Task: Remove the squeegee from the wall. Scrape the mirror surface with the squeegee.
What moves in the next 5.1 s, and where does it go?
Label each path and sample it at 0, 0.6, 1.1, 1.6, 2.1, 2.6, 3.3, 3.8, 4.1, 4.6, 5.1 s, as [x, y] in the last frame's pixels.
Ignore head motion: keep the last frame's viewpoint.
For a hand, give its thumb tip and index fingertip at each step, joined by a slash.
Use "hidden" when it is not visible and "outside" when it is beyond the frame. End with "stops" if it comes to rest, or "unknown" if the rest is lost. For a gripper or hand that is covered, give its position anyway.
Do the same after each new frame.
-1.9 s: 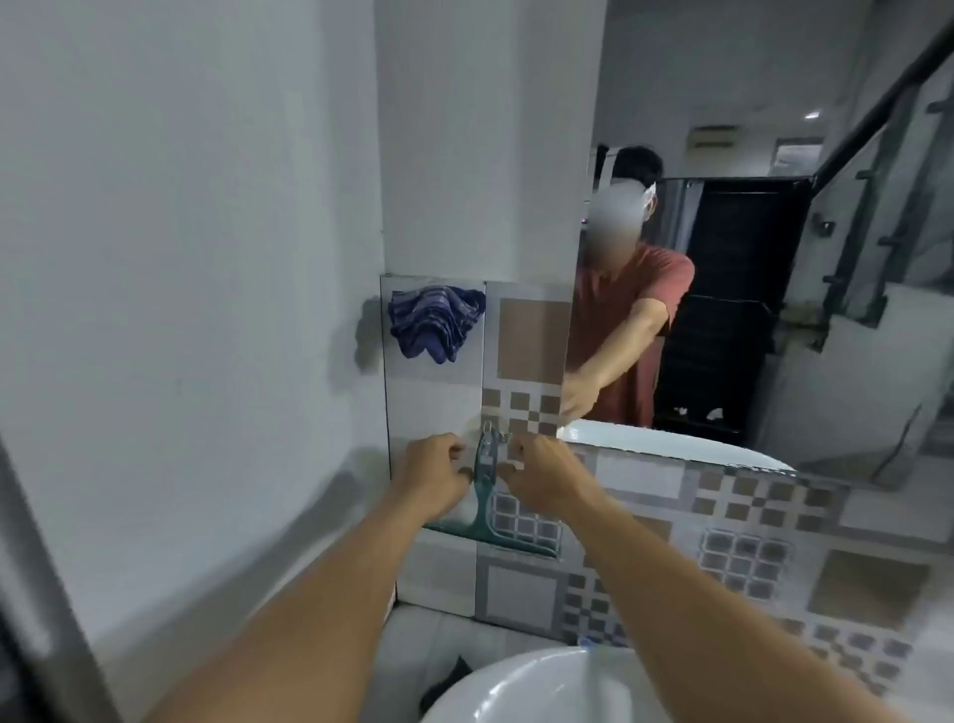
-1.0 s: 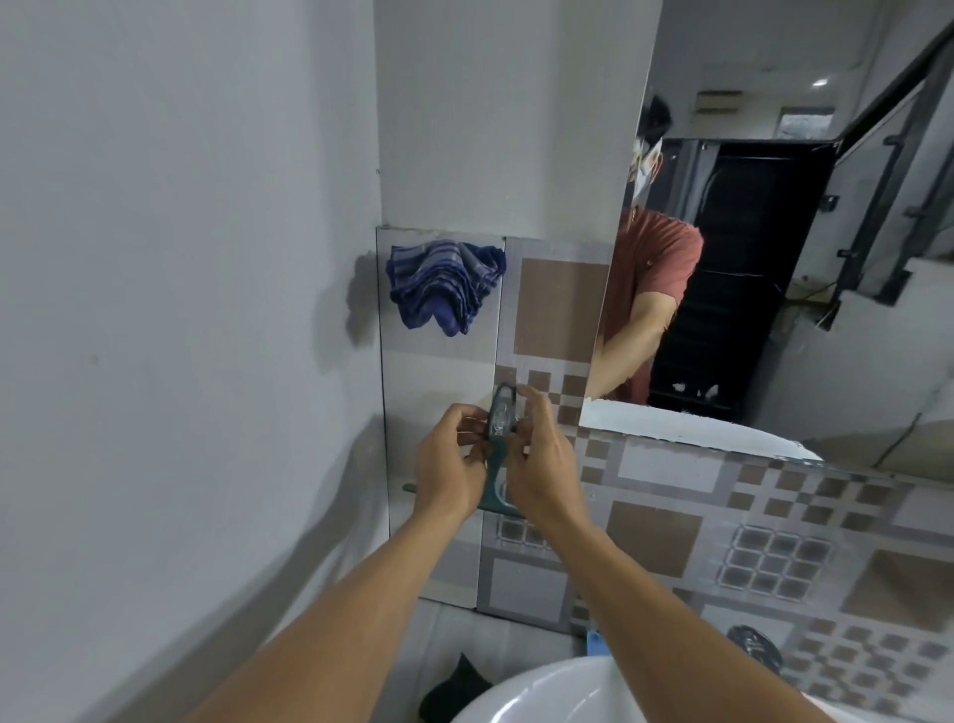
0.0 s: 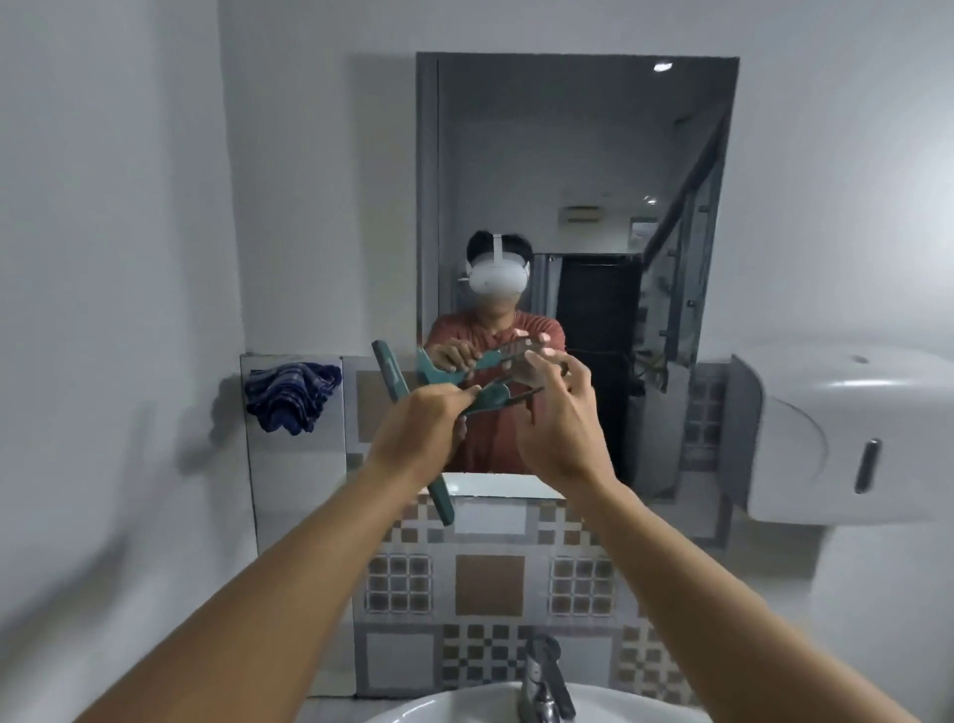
teal squeegee: [462, 405] [519, 266] [477, 165] [481, 145] [553, 145] [593, 140] [666, 146] [685, 177] [681, 193] [647, 239] [593, 266]
left hand: [462, 403]/[475, 398] [491, 340]/[504, 319] [491, 369]/[462, 311] [494, 364]/[477, 303] [489, 348]/[472, 287] [488, 350]/[473, 288] [486, 353]/[472, 290] [487, 357]/[473, 294] [486, 358]/[470, 294] [470, 390]/[464, 328] [465, 415]/[460, 343]
right hand: [522, 408]/[530, 350] [549, 287]/[553, 255] [513, 177]/[503, 156] [516, 147]/[499, 129] [587, 161]/[578, 130] [631, 155]/[619, 130] [711, 164]/[704, 142] [718, 211]/[714, 188] [691, 250]/[691, 211] [622, 289]/[650, 243] [545, 294]/[564, 281]

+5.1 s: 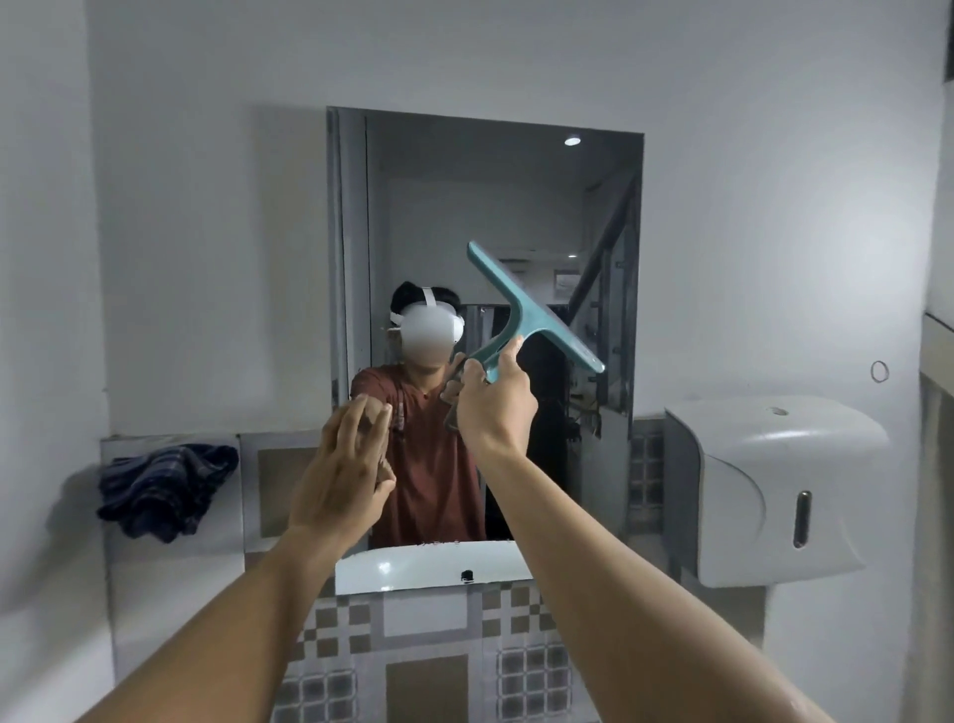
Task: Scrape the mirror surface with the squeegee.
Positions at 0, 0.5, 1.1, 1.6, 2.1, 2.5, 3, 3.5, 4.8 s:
teal squeegee: [523, 328] [468, 345] [432, 356] [462, 353] [515, 359] [574, 360] [592, 382] [581, 415] [435, 457]
left hand: [391, 495]/[383, 412] [390, 494]/[377, 413] [391, 505]/[372, 428] [388, 510]/[373, 433] [398, 410]/[385, 379] [400, 361]/[405, 301] [400, 364]/[403, 305] [397, 360]/[401, 306] [377, 333]/[389, 278]
right hand: [474, 357]/[494, 342] [414, 383]/[449, 360] [426, 415]/[432, 371] [496, 397]/[476, 359] [566, 391]/[531, 355] [621, 396]/[591, 356] [623, 430]/[607, 387] [572, 479]/[586, 419] [389, 512]/[433, 459]

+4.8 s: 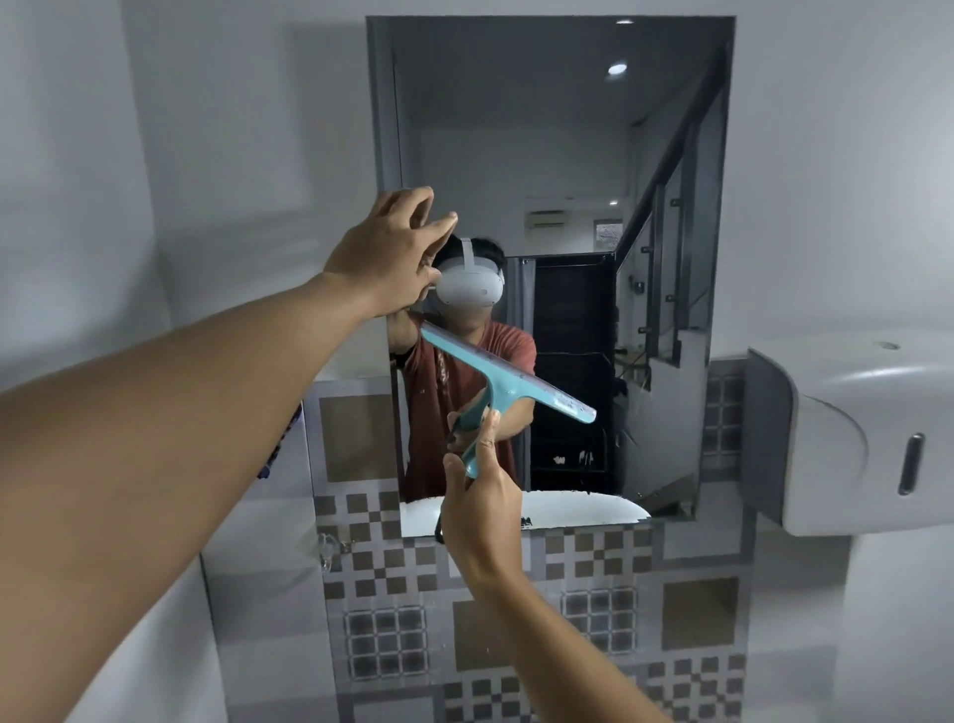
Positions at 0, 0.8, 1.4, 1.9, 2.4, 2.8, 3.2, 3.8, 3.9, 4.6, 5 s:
teal squeegee: [498, 401] [505, 414] [586, 400] [619, 398] [670, 403] [669, 419] [652, 441] [589, 484] [571, 491] [484, 523] [480, 544]
left hand: [431, 272]/[441, 212] [432, 283]/[441, 230] [456, 371]/[448, 290] [472, 382]/[472, 308] [470, 390]/[477, 313] [464, 387]/[473, 312] [458, 378]/[466, 309] [448, 359]/[460, 294] [449, 358]/[460, 295] [452, 367]/[458, 302] [453, 371]/[455, 315]
right hand: [453, 456]/[496, 403] [548, 468]/[519, 408] [658, 426]/[605, 384] [696, 429]/[642, 386] [721, 459]/[691, 397] [694, 491]/[689, 415] [629, 512]/[660, 448] [535, 523]/[588, 488] [516, 530]/[570, 494] [436, 597]/[484, 533] [467, 624]/[494, 556]

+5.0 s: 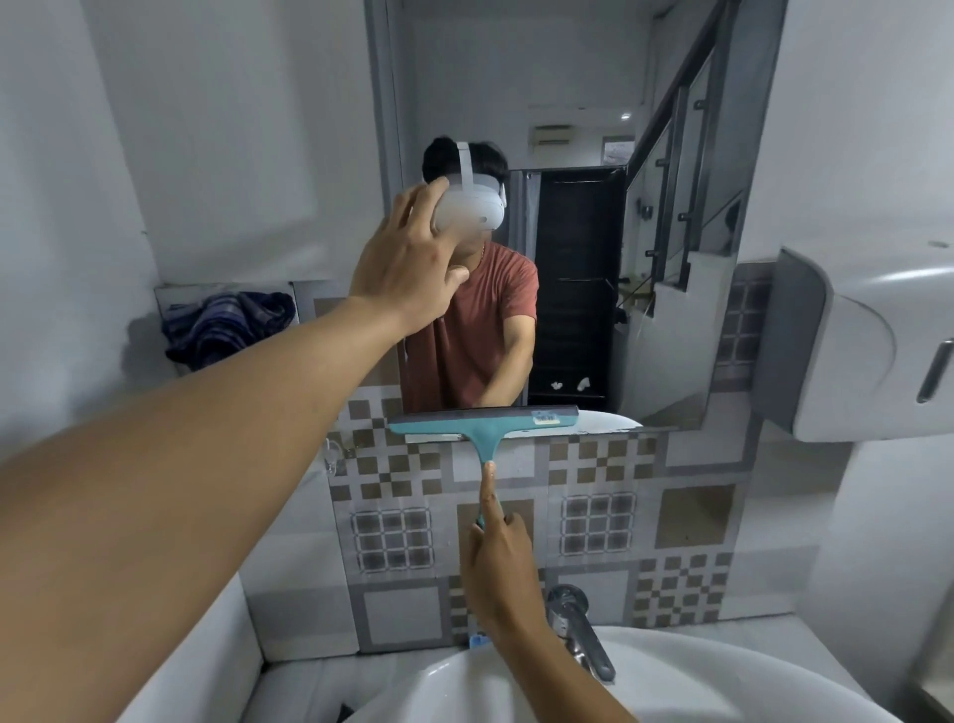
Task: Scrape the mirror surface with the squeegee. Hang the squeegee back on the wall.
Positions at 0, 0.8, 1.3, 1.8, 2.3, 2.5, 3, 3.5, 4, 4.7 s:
teal squeegee: [486, 449] [489, 485] [504, 499] [528, 509] [476, 542] [451, 595] [356, 592] [316, 561] [321, 522] [330, 523]
left hand: [459, 269]/[462, 204] [461, 294]/[461, 225] [477, 394]/[488, 340] [549, 506]/[564, 487] [493, 540]/[498, 509] [453, 540]/[465, 517] [347, 521]/[352, 447] [314, 503]/[314, 433] [319, 484]/[314, 423] [329, 510]/[318, 457]
right hand: [473, 521]/[501, 459] [493, 572]/[504, 486] [523, 564]/[527, 525] [596, 551]/[579, 498] [539, 491]/[542, 418] [480, 484]/[493, 414] [372, 478]/[365, 412] [336, 480]/[325, 422] [342, 466]/[329, 413] [350, 497]/[338, 445]

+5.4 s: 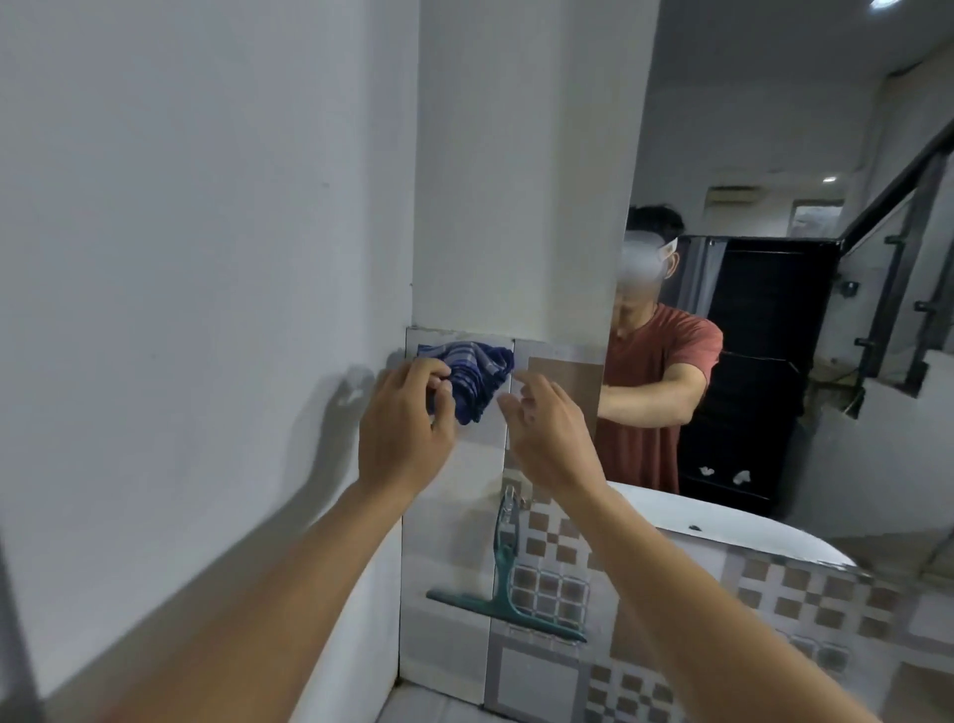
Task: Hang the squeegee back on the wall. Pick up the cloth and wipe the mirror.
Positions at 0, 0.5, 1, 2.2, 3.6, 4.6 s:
blue plaid cloth: [467, 379] [472, 378] [479, 371] [793, 297] [722, 47] outside
left hand: [439, 383]/[444, 374] [455, 358]/[457, 349] [450, 340]/[456, 351] [863, 209]/[851, 218] [724, 307]/[715, 225] [720, 317]/[711, 227]
right hand: [505, 391]/[511, 371] [491, 362]/[505, 334] [502, 332]/[505, 316] [869, 254]/[878, 241] [672, 66]/outside outside

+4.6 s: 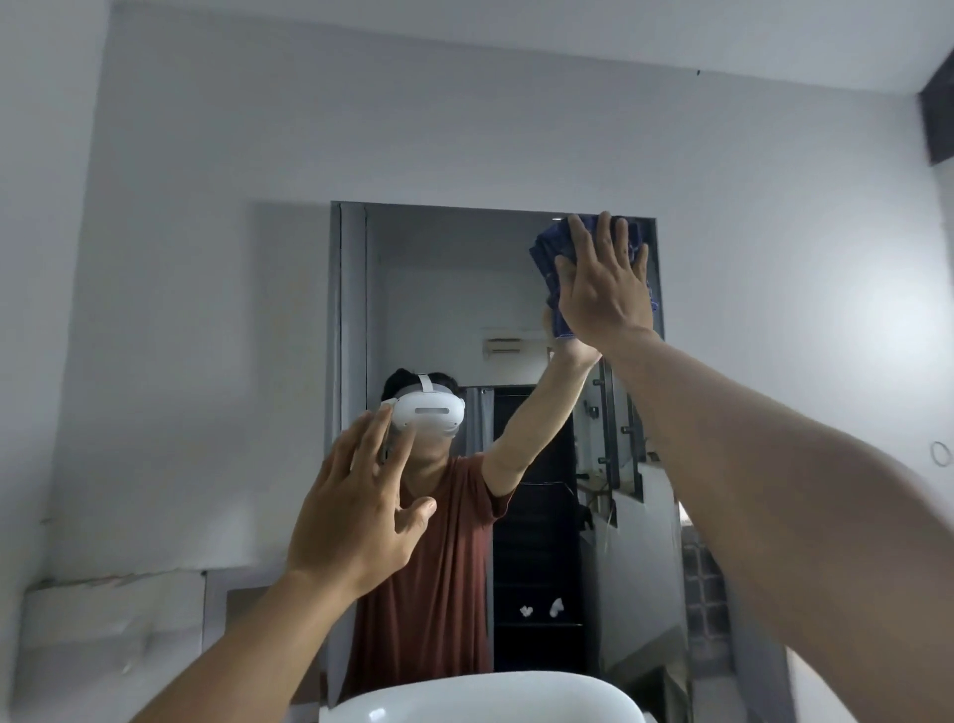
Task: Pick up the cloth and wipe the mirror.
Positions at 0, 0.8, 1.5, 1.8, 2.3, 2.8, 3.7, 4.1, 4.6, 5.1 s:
blue plaid cloth: [592, 277] [614, 377] [491, 363] [420, 346] [410, 433] [510, 436] [633, 465] [612, 527] [503, 511] [396, 561]
left hand: [427, 506]/[403, 422] [417, 541]/[396, 466] [409, 610]/[401, 516] [393, 610]/[383, 528] [379, 649]/[373, 554] [394, 630]/[381, 555] [421, 465]/[414, 400] [416, 433]/[417, 367] [399, 412]/[404, 354] [397, 418]/[401, 360]
right hand: [568, 257]/[581, 219] [581, 360]/[605, 323] [449, 355]/[466, 308] [372, 356]/[377, 308] [372, 469]/[352, 418] [469, 447]/[464, 397] [607, 455]/[616, 409] [588, 516]/[598, 467] [465, 515]/[472, 463] [370, 593]/[342, 544]

